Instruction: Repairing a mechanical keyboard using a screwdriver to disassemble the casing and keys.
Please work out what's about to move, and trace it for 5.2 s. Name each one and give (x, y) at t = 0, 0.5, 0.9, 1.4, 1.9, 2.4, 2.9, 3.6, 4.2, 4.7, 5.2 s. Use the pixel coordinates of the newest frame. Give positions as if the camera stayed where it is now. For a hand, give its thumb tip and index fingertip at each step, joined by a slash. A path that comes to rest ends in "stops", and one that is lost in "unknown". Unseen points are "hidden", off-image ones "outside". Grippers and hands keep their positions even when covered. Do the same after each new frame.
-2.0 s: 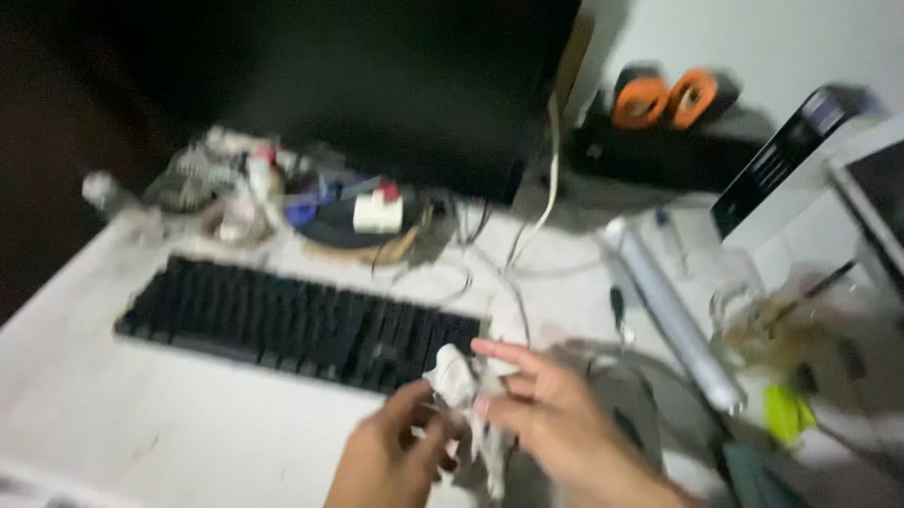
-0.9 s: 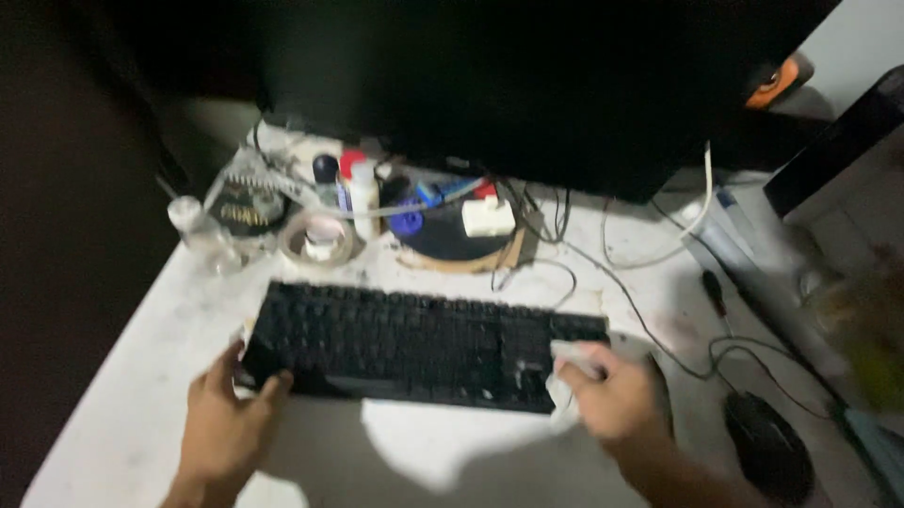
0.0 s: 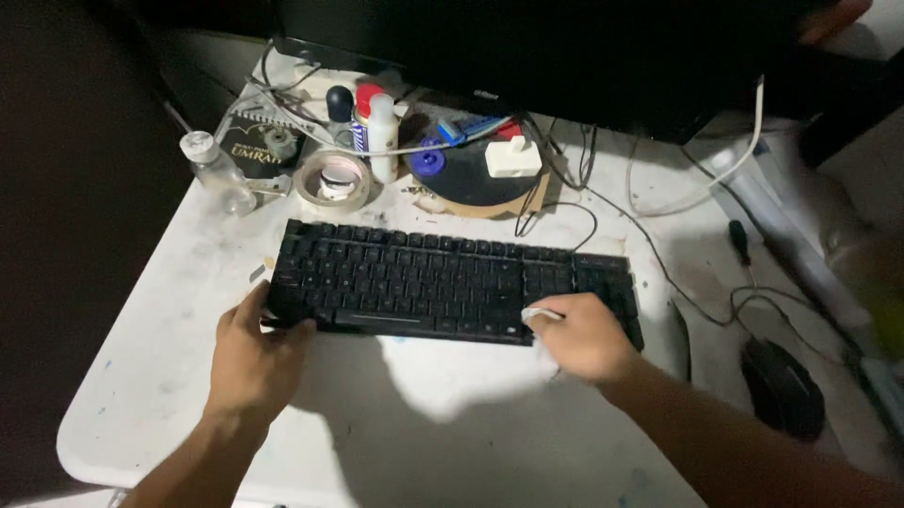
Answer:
crumpled white cloth: (541, 330) (586, 351) (576, 394) (578, 389) (568, 415) (584, 405) (577, 392) (563, 423) (571, 445) (583, 465) (570, 462)
black-handled screwdriver: (742, 250) (742, 250) (742, 250) (754, 264) (792, 255) (650, 342) (622, 408) (621, 403) (668, 333) (571, 318) (582, 333)
left hand: (305, 324)/(267, 292) (458, 364)/(444, 324) (549, 396)/(533, 341) (555, 401)/(535, 375) (553, 435)/(526, 422) (552, 430)/(536, 412) (555, 401)/(543, 375) (566, 419)/(557, 396) (589, 443)/(558, 393) (597, 466)/(559, 396) (592, 463)/(553, 397)
right hand: (532, 323)/(529, 327) (573, 340)/(554, 325) (556, 390)/(539, 349) (744, 261)/(765, 272) (824, 243)/(804, 252) (657, 364)/(652, 343) (611, 422)/(613, 430) (588, 403)/(587, 406) (654, 326)/(652, 327) (563, 323)/(567, 321) (577, 345)/(571, 339)

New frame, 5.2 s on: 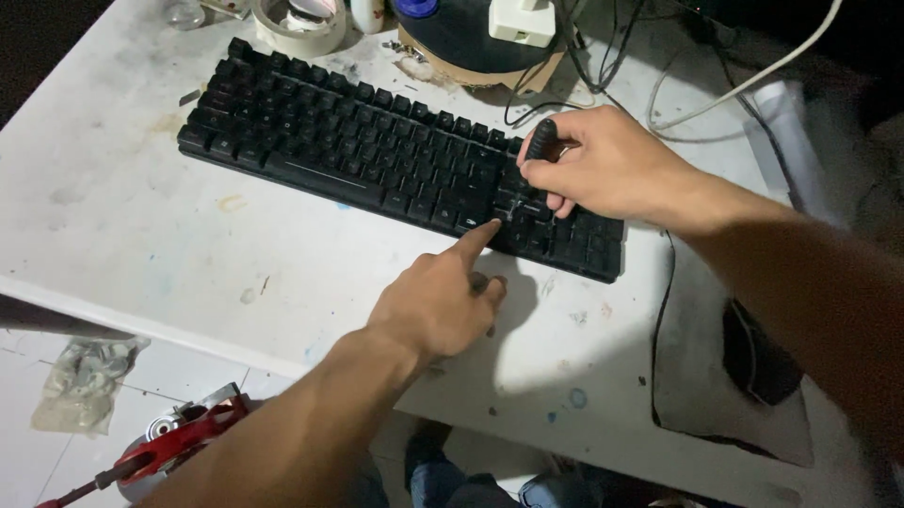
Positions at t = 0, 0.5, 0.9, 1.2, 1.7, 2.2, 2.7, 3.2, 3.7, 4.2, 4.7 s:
black keyboard: (400, 159) (400, 159) (418, 163) (437, 153) (457, 137) (492, 45) outside outside hidden hidden hidden
crumpled white cloth: (480, 286) (487, 288) (404, 220) (303, 139) (236, 107) (274, 28) stops
black-handled screwdriver: (534, 158) (522, 149) (562, 144) (775, 207) (723, 208) (777, 194) outside outside outside hidden hidden
left hand: (503, 292)/(485, 229) (506, 287)/(491, 230) (513, 292)/(508, 227) (273, 168)/(263, 132) (221, 36)/(222, 72) outside outside outside unknown
right hand: (526, 176)/(522, 172) (507, 156)/(517, 170) (563, 136)/(564, 149) (744, 184)/(736, 185) (695, 204)/(697, 196) (763, 175)/(738, 185) outside unknown

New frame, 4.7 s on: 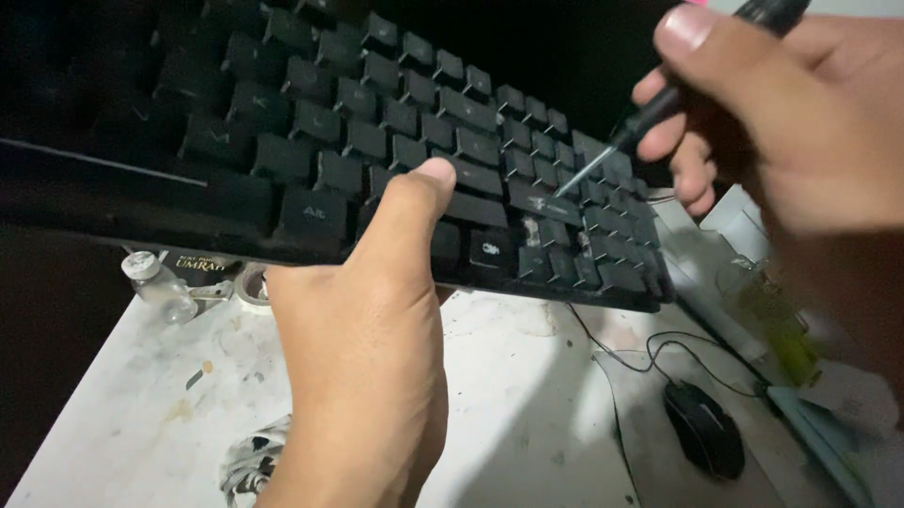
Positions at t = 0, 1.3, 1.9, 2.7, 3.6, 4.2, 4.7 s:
black keyboard: (275, 120) (304, 143) (297, 140) (313, 131) (291, 133) (284, 105) (298, 120)
black-handled screwdriver: (661, 106) (551, 235) (616, 220) (541, 186) (434, 162) (579, 78) (579, 108)
left hand: (428, 176)/(421, 163) (455, 177)/(449, 191) (443, 174)/(430, 173) (453, 178)/(452, 182) (363, 153)/(408, 152) (345, 148)/(385, 201) (336, 161)/(388, 165)
right hand: (687, 31)/(661, 98) (508, 238)/(505, 234) (555, 219)/(547, 226) (513, 207)/(520, 227) (470, 203)/(413, 140) outside/(590, 1) (621, 43)/(601, 30)

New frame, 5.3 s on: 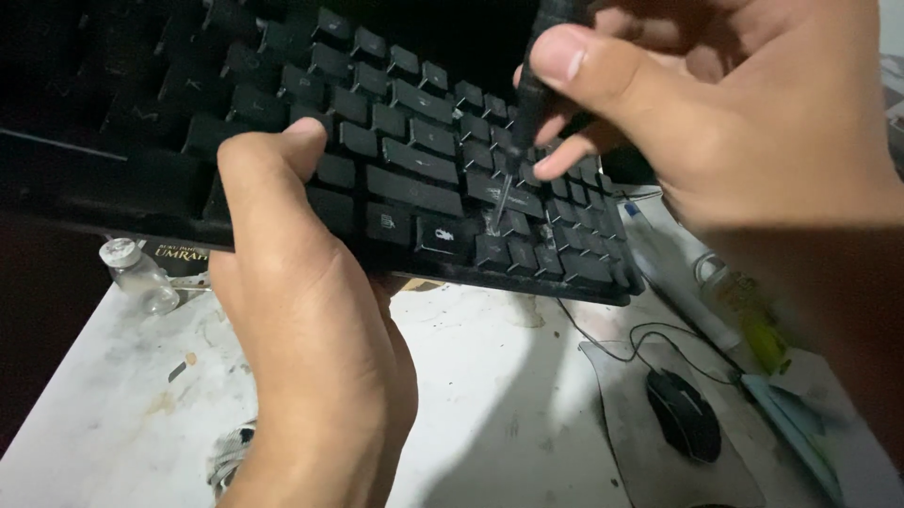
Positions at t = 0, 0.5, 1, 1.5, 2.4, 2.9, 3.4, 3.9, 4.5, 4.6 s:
black keyboard: (240, 85) (239, 73) (248, 72) (255, 68) (260, 75) (264, 84) (264, 85) (255, 75) stops
black-handled screwdriver: (530, 106) (523, 104) (521, 107) (529, 98) (625, 219) (535, 218) (584, 177) (651, 56) (599, 68) (618, 57)
left hand: (283, 134)/(340, 139) (290, 129)/(343, 136) (293, 137)/(346, 135) (301, 128)/(352, 131) (291, 114)/(343, 147) (296, 130)/(344, 136) (294, 131)/(336, 137) (274, 123)/(330, 149) (280, 118)/(332, 134) (277, 115)/(339, 134)
right hand: (563, 38)/(553, 27) (551, 56)/(548, 31) (532, 60)/outside (551, 44)/(543, 27) (619, 255)/(645, 185) (519, 264)/(519, 186) (564, 230)/(570, 141) (752, 11)/outside (635, 12)/(638, 7) (676, 3)/outside

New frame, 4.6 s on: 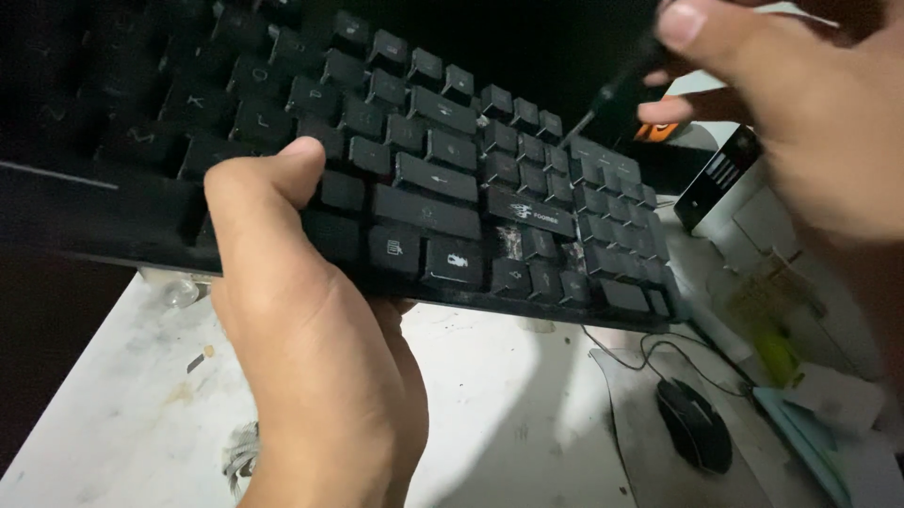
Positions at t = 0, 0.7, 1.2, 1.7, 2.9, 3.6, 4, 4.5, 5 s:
black keyboard: (254, 106) (260, 104) (256, 103) (281, 116) (292, 131) (294, 134) (299, 127) (310, 118) (312, 125)
black-handled screwdriver: (629, 73) (645, 153) (624, 132) (527, 102) (421, 88) (432, 86) (596, 38) (533, 59) (408, 56)
left hand: (281, 149)/(344, 164) (282, 143)/(355, 150) (283, 146)/(350, 151) (316, 161)/(383, 168) (325, 175)/(391, 175) (333, 178)/(389, 172) (339, 202)/(375, 213) (365, 211)/(388, 232) (364, 204)/(392, 213)
right hand: (688, 19)/(679, 10) (699, 142)/(682, 159) (678, 120)/(677, 116) (573, 88)/(573, 87) (465, 79)/(469, 78) (456, 119)/(462, 76) (645, 73)/(626, 68) (555, 55)/(542, 11) (437, 32)/outside

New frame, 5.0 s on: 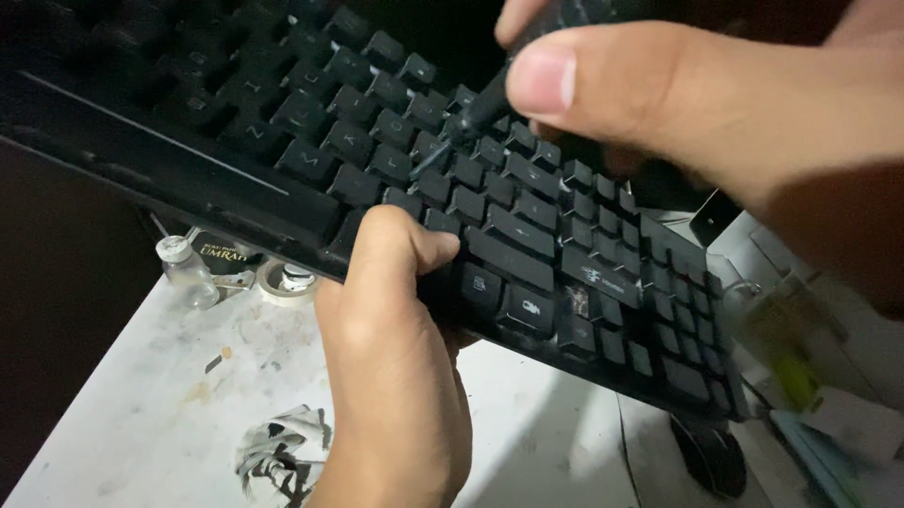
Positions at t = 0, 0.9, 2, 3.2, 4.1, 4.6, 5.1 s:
black keyboard: (381, 148) (392, 150) (380, 152) (378, 160) (374, 164) (358, 192) (342, 186)
black-handled screwdriver: (494, 96) (517, 45) (559, 87) (658, 124) (542, 211) (563, 181) (563, 102)
left hand: (424, 227)/(449, 237) (434, 221)/(459, 246) (421, 230)/(450, 242) (392, 179)/(421, 180) (393, 169)/(424, 175) (397, 196)/(411, 212) (385, 194)/(378, 203)
right hand: (532, 79)/(514, 38) (578, 19)/(588, 65) (611, 42)/(592, 46) (684, 46)/(610, 68) (526, 254)/(460, 191) (546, 228)/(515, 191) (619, 32)/(583, 40)

